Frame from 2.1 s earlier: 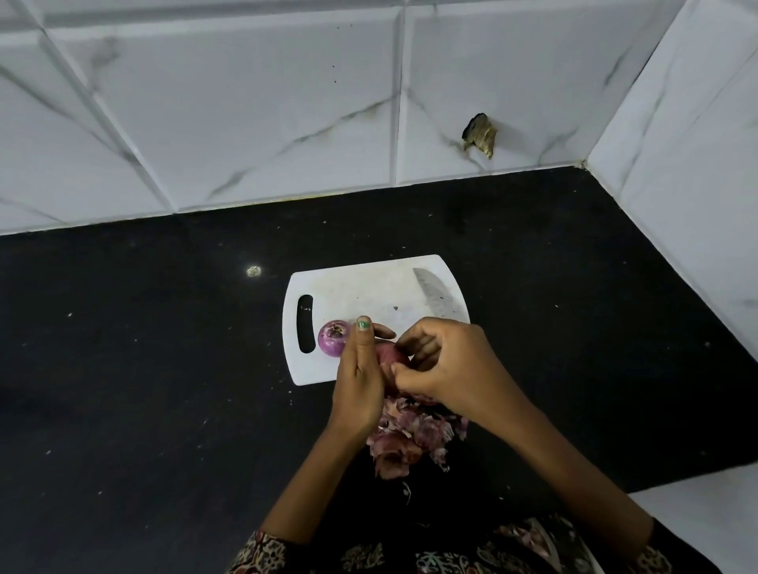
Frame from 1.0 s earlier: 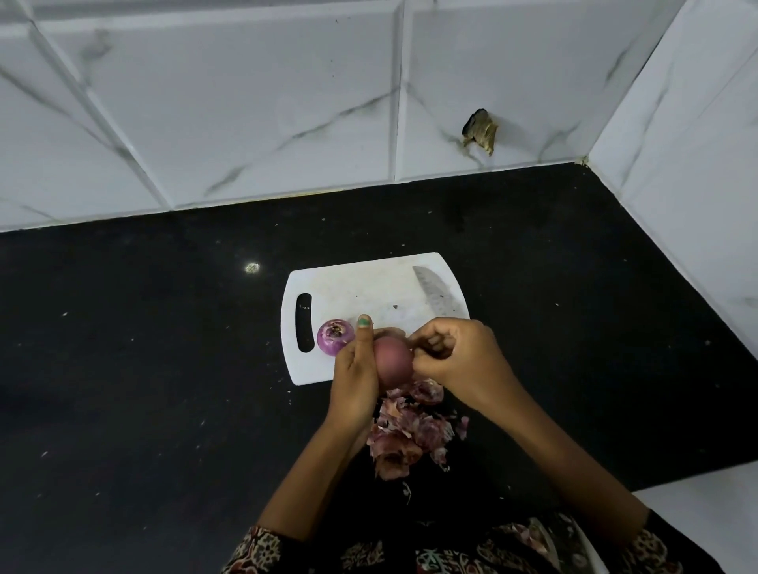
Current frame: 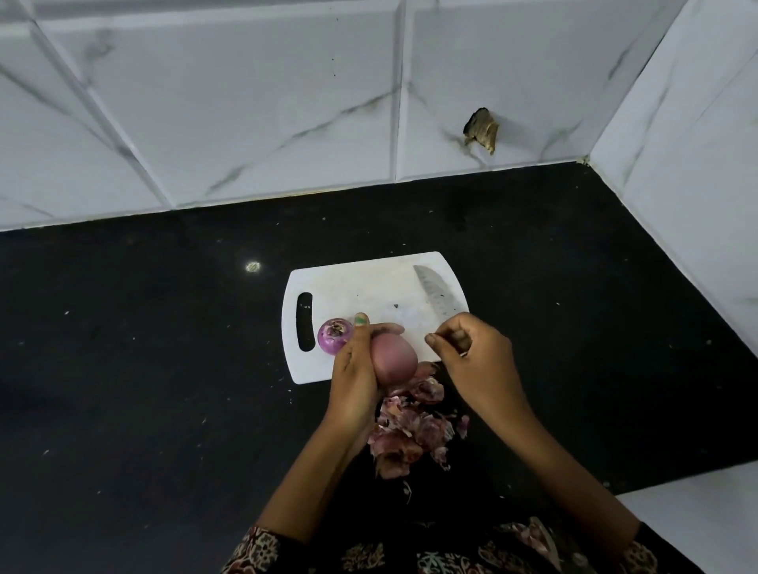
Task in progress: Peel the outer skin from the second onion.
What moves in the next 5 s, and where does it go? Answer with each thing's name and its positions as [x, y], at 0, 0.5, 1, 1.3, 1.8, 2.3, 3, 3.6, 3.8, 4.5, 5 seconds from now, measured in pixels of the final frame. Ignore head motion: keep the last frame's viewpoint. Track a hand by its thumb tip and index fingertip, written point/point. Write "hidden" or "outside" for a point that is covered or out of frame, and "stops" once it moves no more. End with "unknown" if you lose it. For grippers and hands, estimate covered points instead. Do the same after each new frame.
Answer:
right hand: [430, 334]/[435, 340] [388, 364]/[391, 337] [392, 366]/[398, 343] [394, 363]/[399, 344] [427, 350]/[413, 347] [392, 374]/[398, 351] [423, 351]/[411, 347] [419, 345]/[412, 340] [388, 357]/[399, 342] [391, 361]/[393, 337] [389, 362]/[391, 335]

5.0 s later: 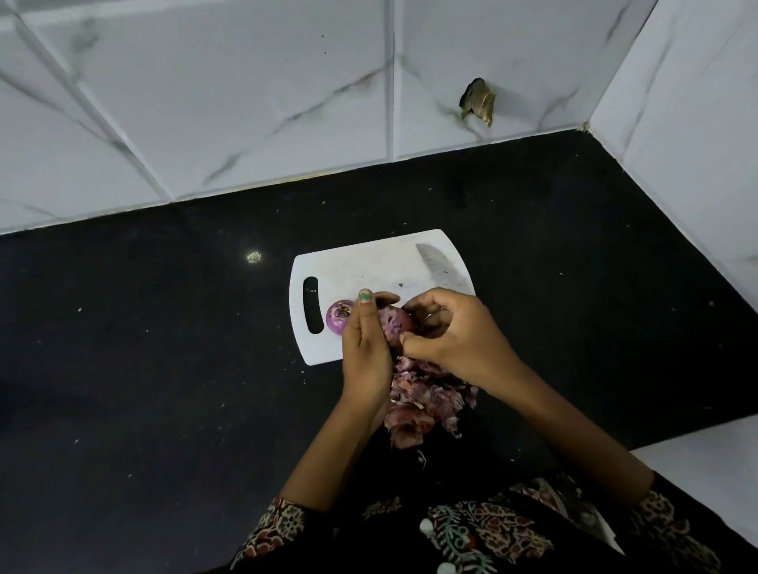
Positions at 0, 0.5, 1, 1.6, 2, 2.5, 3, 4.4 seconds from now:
red onion: [394, 325] [393, 317] [387, 324] [386, 327] [386, 323] [389, 336] [388, 343] [392, 338]
left hand: [367, 291]/[404, 299] [375, 293]/[403, 306] [402, 300]/[403, 304] [381, 298]/[392, 303] [382, 293]/[389, 300] [381, 300]/[394, 307] [384, 297]/[404, 313] [379, 303]/[418, 331]
right hand: [397, 337]/[397, 311] [386, 325]/[405, 321] [405, 330]/[408, 329] [403, 329]/[407, 330] [386, 340]/[401, 339] [427, 327]/[428, 298] [386, 327]/[388, 328] [429, 319]/[417, 307]

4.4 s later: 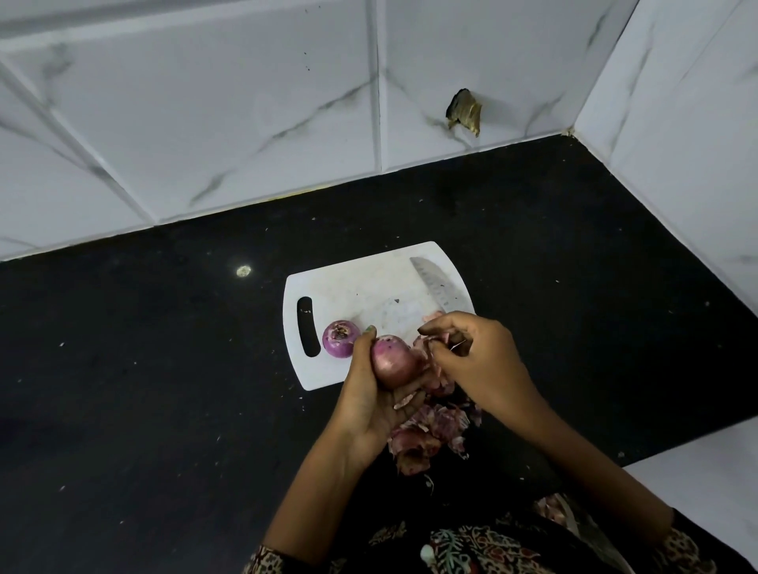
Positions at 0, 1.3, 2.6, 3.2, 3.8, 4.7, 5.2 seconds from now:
left hand: [377, 326]/[419, 352] [389, 331]/[407, 340] [401, 336]/[406, 353] [385, 323]/[427, 343] [392, 330]/[422, 356] [384, 325]/[422, 349] [389, 331]/[414, 358]
right hand: [430, 340]/[417, 329] [399, 363]/[405, 340] [407, 359]/[414, 356] [400, 350]/[404, 333] [402, 362]/[402, 349] stops

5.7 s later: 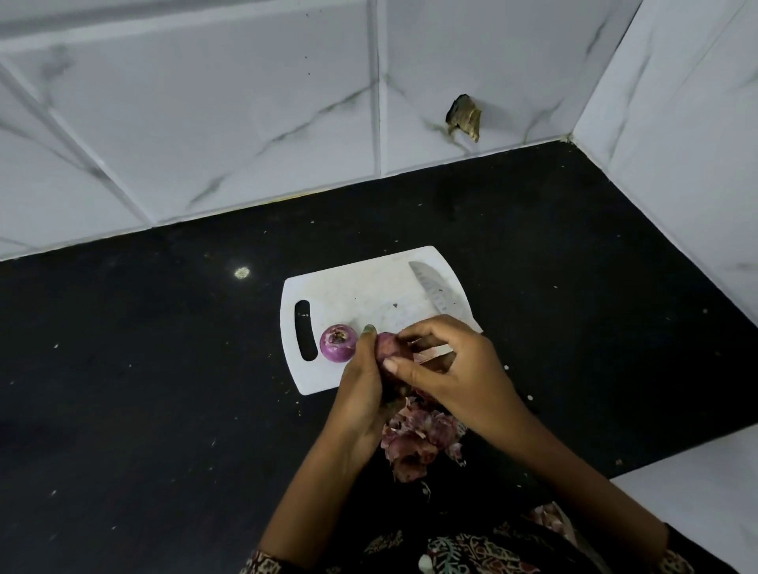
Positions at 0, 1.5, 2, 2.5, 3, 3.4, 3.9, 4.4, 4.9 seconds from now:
left hand: [378, 327]/[421, 345] [379, 335]/[402, 357] [368, 330]/[404, 346] [382, 330]/[407, 349] [381, 333]/[404, 355] [387, 338]/[417, 354] [377, 325]/[397, 335] [378, 325]/[401, 345] [379, 330]/[411, 346]
right hand: [389, 359]/[394, 337] [395, 367]/[396, 347] [429, 338]/[427, 344] [393, 370]/[397, 351] [395, 372]/[400, 353] [416, 354]/[410, 348] [420, 329]/[420, 332] [391, 367]/[393, 340] [414, 350]/[406, 344]

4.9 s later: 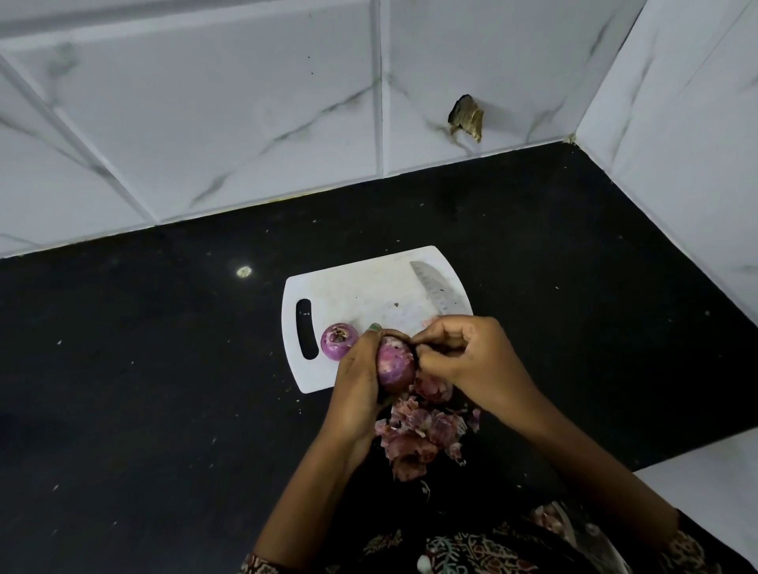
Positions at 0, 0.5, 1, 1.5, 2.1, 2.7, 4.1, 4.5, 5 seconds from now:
red onion: [394, 362] [392, 357] [390, 354] [395, 356] [393, 353] [390, 353] stops
left hand: [380, 329]/[412, 345] [375, 321]/[404, 332] [372, 319]/[413, 345] [378, 323]/[410, 345] [370, 328]/[412, 348] [364, 328]/[408, 347] [366, 323]/[405, 329] [366, 321]/[409, 341] [362, 324]/[402, 340]
right hand: [414, 349]/[406, 343] [407, 337]/[409, 339] [428, 340]/[417, 318] [398, 359]/[395, 339] [403, 364]/[398, 339] [396, 371]/[397, 341] [430, 324]/[418, 317] [389, 356]/[395, 353] [419, 320]/[414, 315]

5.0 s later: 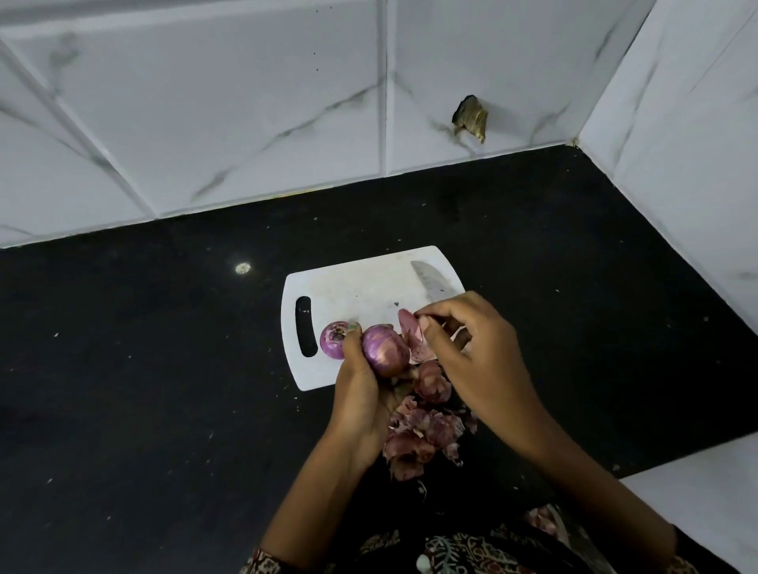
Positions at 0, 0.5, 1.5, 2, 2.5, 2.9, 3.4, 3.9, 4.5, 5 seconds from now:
right hand: [420, 320]/[415, 315] [391, 369]/[390, 338] [451, 361]/[430, 343] [435, 335]/[427, 330] [388, 367]/[397, 338] [406, 354]/[404, 341] [407, 341]/[408, 340] [426, 361]/[407, 333] [407, 365]/[401, 350] [415, 342]/[418, 343]

